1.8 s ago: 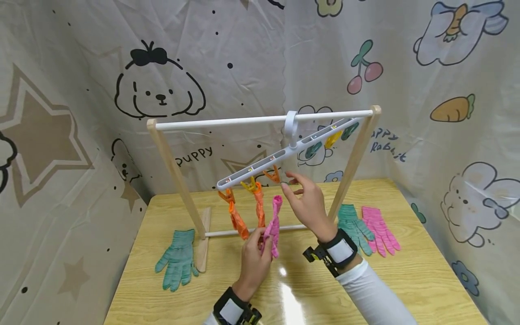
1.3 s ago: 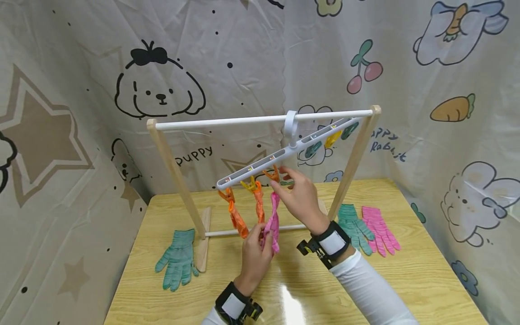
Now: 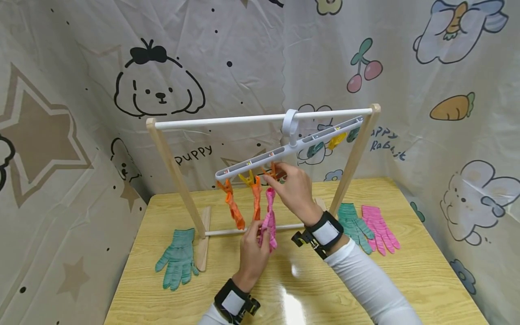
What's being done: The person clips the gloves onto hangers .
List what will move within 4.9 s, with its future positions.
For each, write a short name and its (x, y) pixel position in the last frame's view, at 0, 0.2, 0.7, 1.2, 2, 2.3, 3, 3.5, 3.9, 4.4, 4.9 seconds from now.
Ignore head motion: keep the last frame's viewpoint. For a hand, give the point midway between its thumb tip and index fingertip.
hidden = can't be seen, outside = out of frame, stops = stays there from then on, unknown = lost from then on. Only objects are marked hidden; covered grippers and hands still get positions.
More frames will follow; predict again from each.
pink knit glove: (270, 219) (269, 218) (266, 215) (265, 211) (264, 205) stops
left hand: (264, 224) (262, 224) (260, 222) (259, 218) (260, 213) stops

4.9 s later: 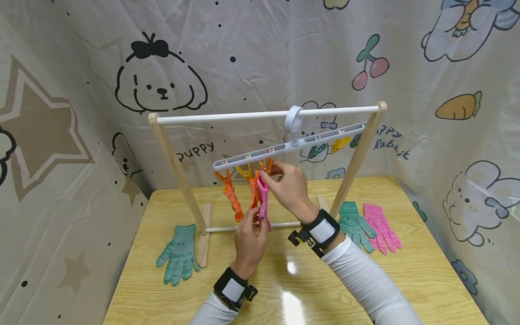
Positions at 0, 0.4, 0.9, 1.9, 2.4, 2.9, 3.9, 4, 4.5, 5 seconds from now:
pink knit glove: (264, 200) (265, 198) (268, 198) (274, 194) stops
left hand: (259, 212) (259, 211) (258, 212) (255, 213) (253, 216) (250, 223) (253, 238) (253, 239) (254, 241) (264, 241)
right hand: (258, 171) (258, 171) (259, 171) (271, 171) (272, 179) (277, 191) (273, 223) (272, 226) (275, 231) (288, 233)

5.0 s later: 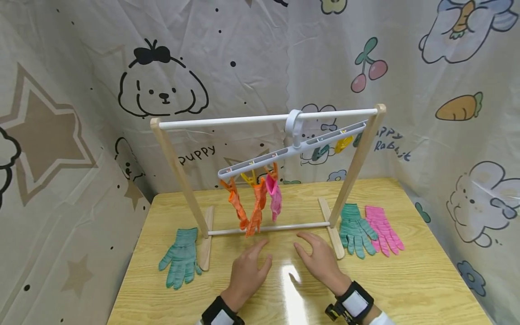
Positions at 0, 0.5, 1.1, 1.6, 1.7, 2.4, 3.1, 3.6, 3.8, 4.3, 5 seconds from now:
pink knit glove: (383, 228) (383, 228) (383, 228) (383, 228) (383, 228) (380, 226) (382, 229) (382, 229) (382, 228) (384, 224) (375, 219)
left hand: (265, 244) (275, 243) (287, 245) (296, 252) (297, 253) (304, 258) (303, 259) (303, 260) (302, 260) (301, 257) (298, 249)
right hand: (289, 236) (307, 233) (330, 229) (352, 226) (355, 225) (368, 223) (375, 231) (377, 232) (378, 231) (383, 225) (376, 219)

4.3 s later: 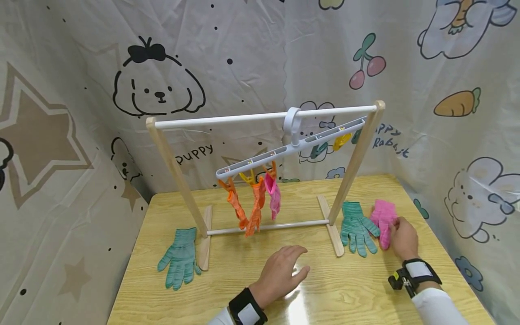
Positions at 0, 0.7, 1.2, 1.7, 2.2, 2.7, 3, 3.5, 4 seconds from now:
pink knit glove: (383, 221) (374, 216) (370, 213) (370, 209) (368, 207) (364, 209) (359, 209) (352, 210) (350, 210)
left hand: (301, 255) (298, 247) (296, 242) (293, 238) (287, 232) (285, 228) (287, 224) (290, 218) (294, 212)
right hand: (382, 222) (375, 216) (371, 215) (371, 213) (371, 212) (367, 215) (364, 216) (358, 216) (355, 217)

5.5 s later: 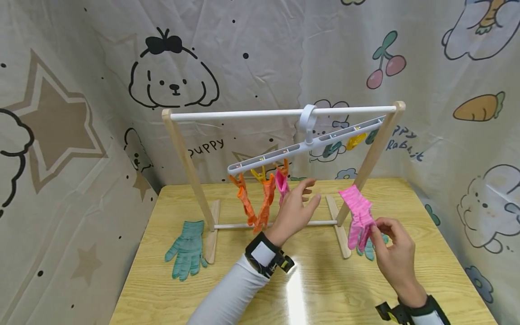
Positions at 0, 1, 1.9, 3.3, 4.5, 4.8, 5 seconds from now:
pink knit glove: (359, 214) (360, 215) (361, 215) (358, 217) (348, 217) (341, 217) (339, 217)
white hanger with colorful clips: (308, 146) (308, 146) (308, 146) (301, 149) (285, 150) stops
left hand: (310, 185) (316, 158) (326, 151) (318, 156) (305, 166) stops
right hand: (364, 223) (364, 223) (365, 221) (362, 224) (351, 224) (344, 223) (341, 223)

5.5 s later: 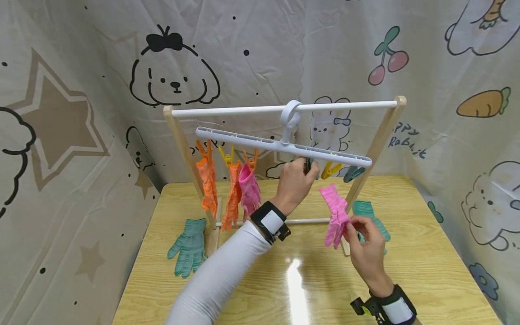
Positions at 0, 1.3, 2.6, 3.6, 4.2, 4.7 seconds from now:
pink knit glove: (336, 214) (324, 209) (320, 206) (319, 204) (318, 203) (322, 198)
white hanger with colorful clips: (284, 147) (286, 148) (286, 148) (286, 147) (288, 148) (297, 148)
right hand: (338, 220) (324, 214) (321, 208) (321, 206) stops

